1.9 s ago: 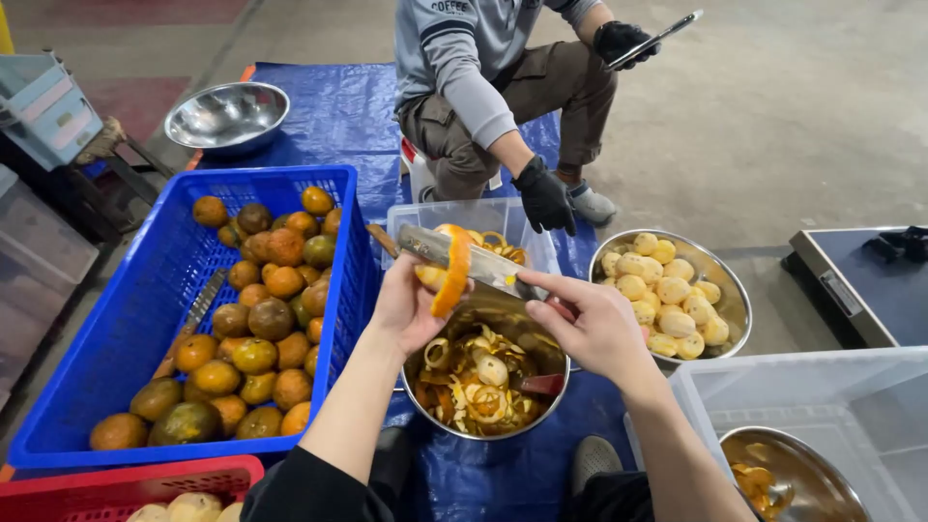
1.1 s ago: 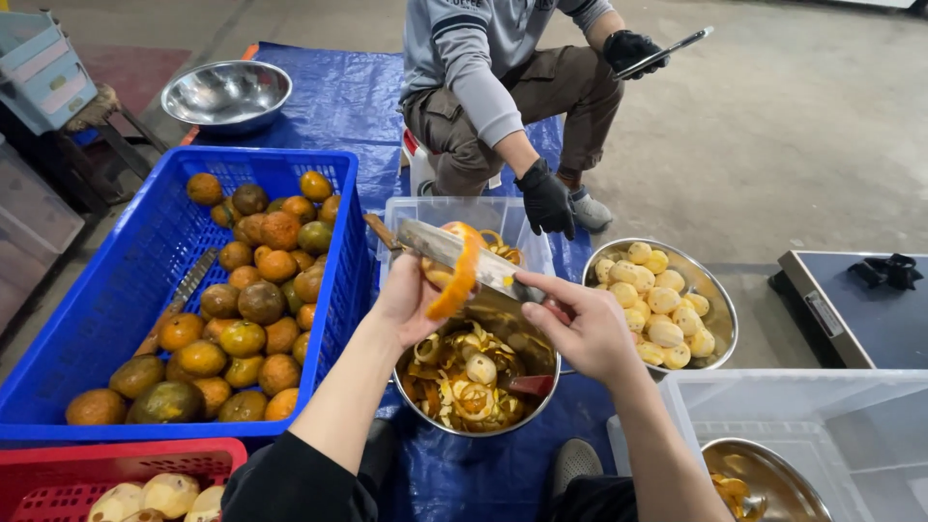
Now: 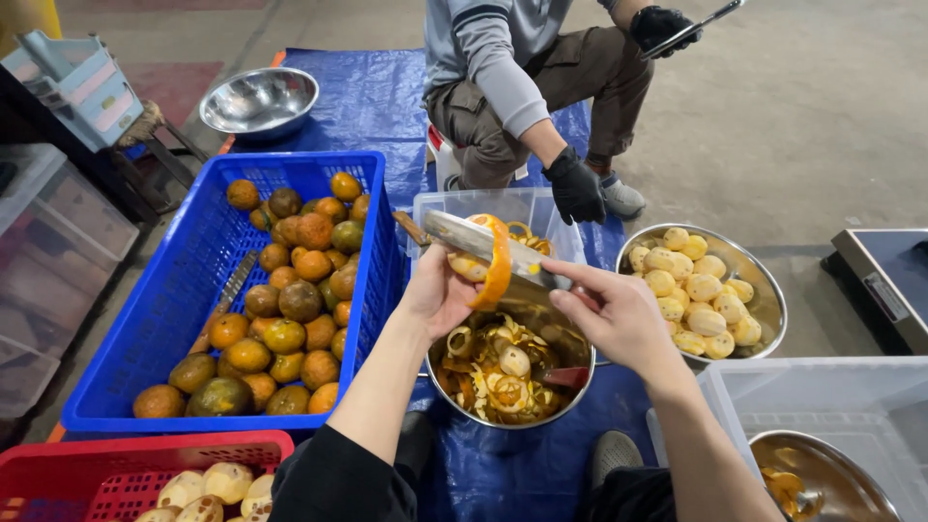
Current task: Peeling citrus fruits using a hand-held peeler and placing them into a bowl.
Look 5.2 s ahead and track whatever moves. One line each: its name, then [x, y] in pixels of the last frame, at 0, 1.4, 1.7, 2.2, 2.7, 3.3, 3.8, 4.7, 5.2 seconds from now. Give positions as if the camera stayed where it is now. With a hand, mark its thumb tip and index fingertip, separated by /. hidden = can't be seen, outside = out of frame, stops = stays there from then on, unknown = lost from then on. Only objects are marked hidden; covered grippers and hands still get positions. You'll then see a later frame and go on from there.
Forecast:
left hand: [462, 220]/[487, 221] [452, 226]/[475, 214] [446, 229]/[468, 212] [457, 242]/[476, 207] [450, 226]/[473, 208] [460, 223]/[496, 223] [447, 219]/[474, 218] [454, 217]/[481, 221] [468, 229]/[493, 223]

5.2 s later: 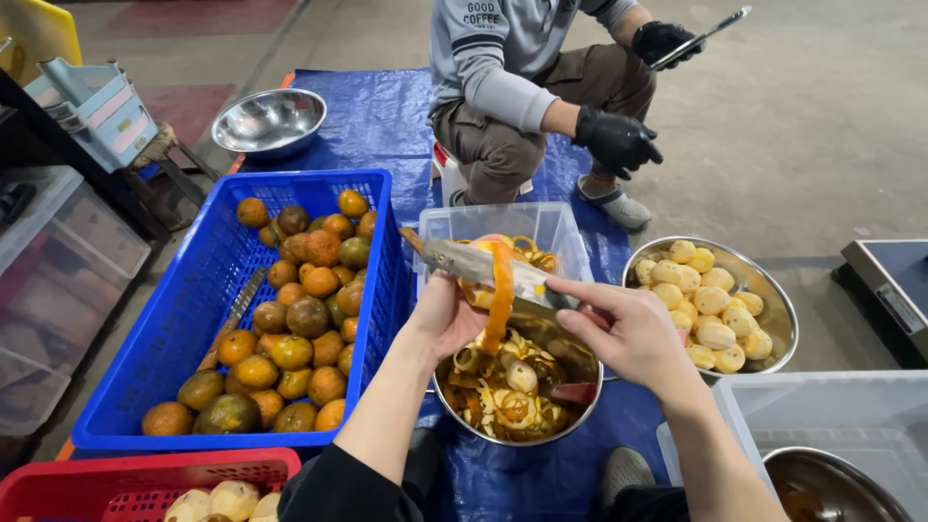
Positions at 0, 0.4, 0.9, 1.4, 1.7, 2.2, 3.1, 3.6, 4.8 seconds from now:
partly peeled orange: [486, 274] [485, 269] [487, 275] [486, 276] [472, 269] [476, 257] [486, 258] [476, 253] [495, 265]
steel knife with red handle: [526, 283] [520, 290] [528, 287] [550, 233] [548, 245] [512, 283] [508, 276] [528, 274] [524, 276]
left hand: [474, 245]/[499, 239] [473, 242]/[492, 236] [476, 246]/[493, 238] [478, 245]/[497, 253] [464, 242]/[485, 252] [447, 235]/[478, 242] [471, 257]/[481, 242] [463, 247]/[472, 235] [481, 274]/[485, 227]
right hand: [562, 318]/[552, 285] [555, 317]/[547, 289] [564, 323]/[553, 281] [577, 279]/[561, 238] [569, 292]/[564, 244] [545, 324]/[533, 291] [539, 310]/[531, 279] [564, 310]/[553, 281] [561, 313]/[549, 282]

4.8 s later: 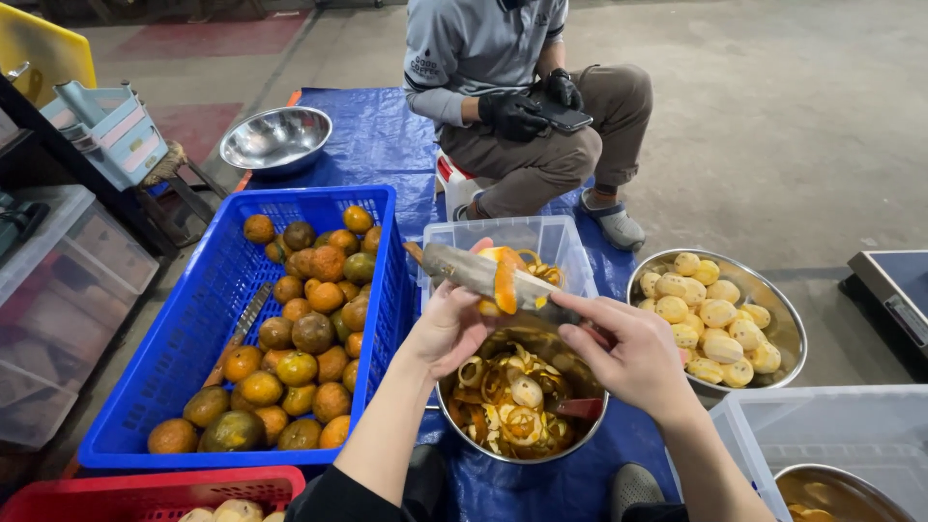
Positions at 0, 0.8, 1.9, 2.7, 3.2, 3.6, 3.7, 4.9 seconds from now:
steel knife with red handle: [526, 291] [530, 295] [528, 303] [526, 302] [530, 308] [523, 303] [520, 310] [517, 316]
left hand: [484, 289]/[487, 242] [482, 297]/[484, 247] [472, 291]/[487, 242] [474, 305]/[480, 247] [469, 293]/[475, 244] [467, 302]/[481, 247] [453, 287]/[484, 238] [469, 288]/[492, 255]
right hand: [563, 328]/[551, 297] [569, 334]/[556, 304] [562, 337]/[555, 309] [562, 335]/[552, 306] [569, 340]/[559, 312] [560, 336]/[549, 309] [556, 337]/[547, 311] [553, 343]/[541, 316]

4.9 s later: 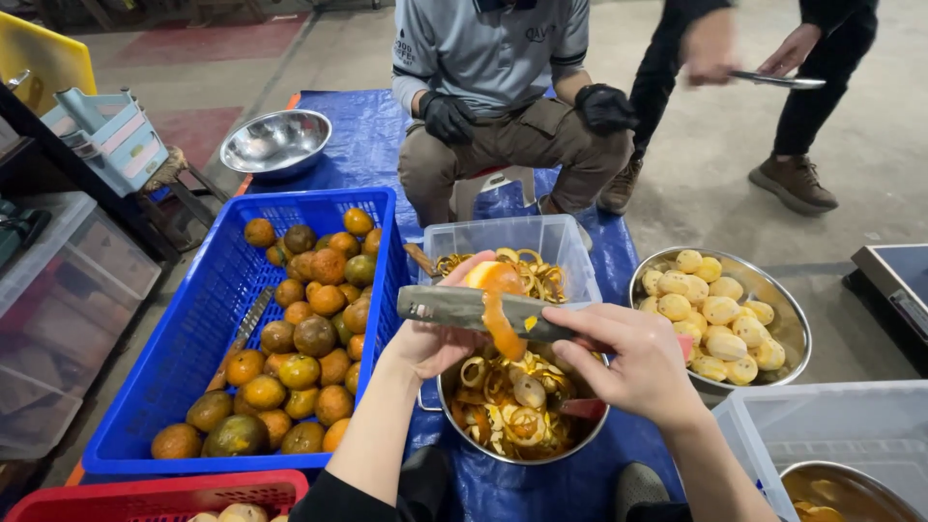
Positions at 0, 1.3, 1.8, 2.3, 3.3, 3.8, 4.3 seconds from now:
partly peeled orange: [492, 294] [489, 281] [494, 285] [504, 292] [481, 273] stops
steel knife with red handle: [516, 316] [536, 291] [529, 305] [528, 269] [522, 299] [517, 289] [525, 285]
left hand: [468, 289]/[491, 254] [471, 291]/[475, 238] [465, 281]/[488, 247] [494, 267]/[506, 257] [447, 258]/[478, 259] [457, 248]/[486, 246] [457, 249]/[486, 246]
right hand: [553, 343]/[541, 316] [573, 325]/[564, 301] [564, 330]/[558, 306] [558, 312]/[548, 273] [561, 336]/[550, 313] [555, 325]/[546, 300] [560, 326]/[555, 285]

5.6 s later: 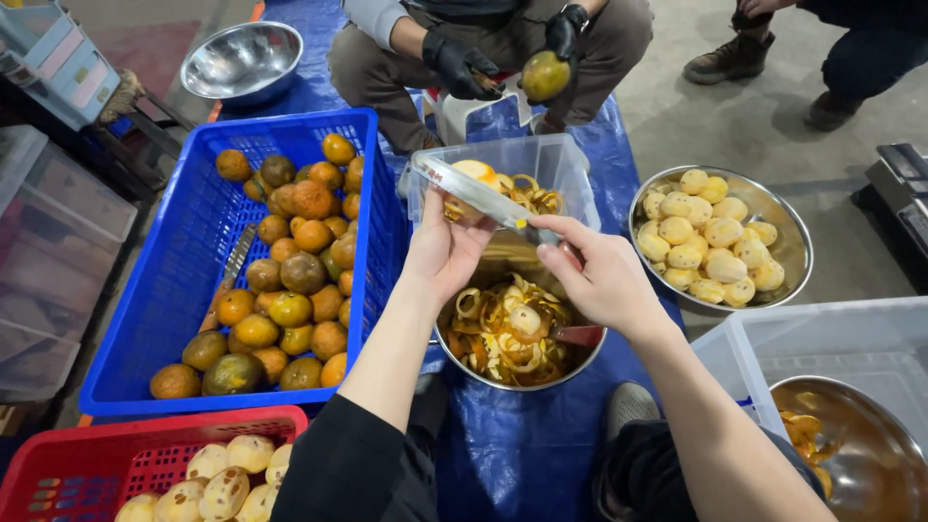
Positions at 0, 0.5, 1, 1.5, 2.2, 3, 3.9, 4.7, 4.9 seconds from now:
partly peeled orange: [470, 191] [463, 186] [461, 189] [471, 205] [486, 204] [489, 203] [474, 193] [472, 199] [467, 197]
steel knife with red handle: [506, 210] [507, 207] [510, 208] [509, 203] [536, 199] [485, 217] [498, 206] stops
left hand: [433, 171]/[466, 173] [429, 169]/[466, 171] [427, 169]/[471, 175] [441, 174]/[492, 167] [454, 176]/[496, 194] [453, 189]/[480, 180] [453, 183]/[470, 175] stops
right hand: [543, 252]/[531, 225] [545, 247]/[530, 219] [548, 249]/[536, 220] [549, 241]/[534, 214] [567, 225]/[556, 203] [512, 255]/[509, 218] [524, 248]/[524, 213] [525, 249]/[519, 217] [535, 250]/[527, 216]

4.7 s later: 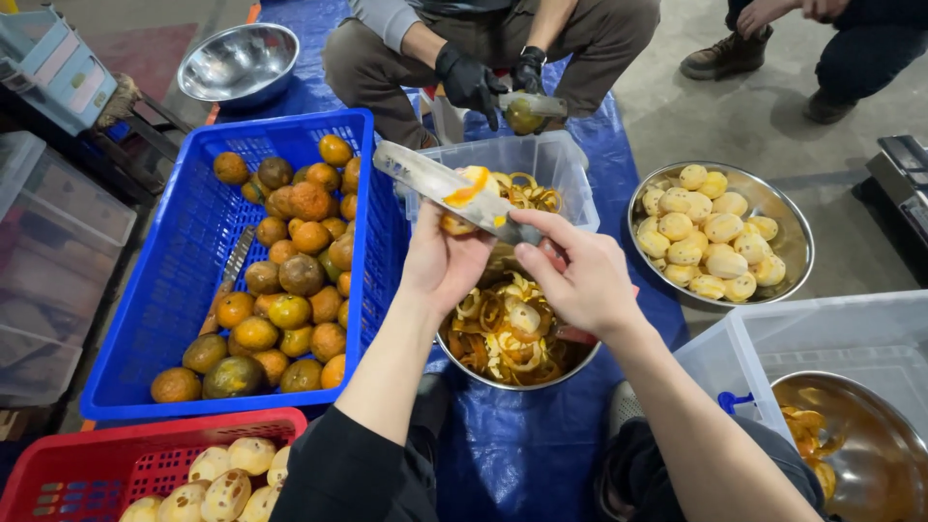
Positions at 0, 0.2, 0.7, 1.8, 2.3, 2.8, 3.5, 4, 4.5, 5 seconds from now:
partly peeled orange: [467, 200] [462, 198] [465, 196] [478, 198] [476, 197] [480, 212] [472, 206] [479, 213] [486, 224] [477, 206]
steel knife with red handle: [487, 210] [492, 211] [494, 221] [507, 209] [507, 207] [508, 209] [509, 210] [507, 211] [503, 211] [522, 200]
left hand: [446, 182]/[468, 172] [445, 186]/[462, 171] [443, 190]/[458, 178] [463, 180]/[482, 171] [456, 184]/[474, 177] [470, 193]/[494, 195] [464, 190]/[484, 183] [481, 199]/[481, 180] [500, 221]/[493, 190] [487, 200]/[477, 168]
right hand: [520, 250]/[513, 218] [530, 250]/[522, 217] [529, 257]/[523, 220] [543, 249]/[536, 213] [542, 248]/[538, 211] [544, 250]/[537, 216] [546, 251]/[540, 220] [544, 248]/[533, 218] [546, 244]/[526, 201] [559, 231]/[545, 198]

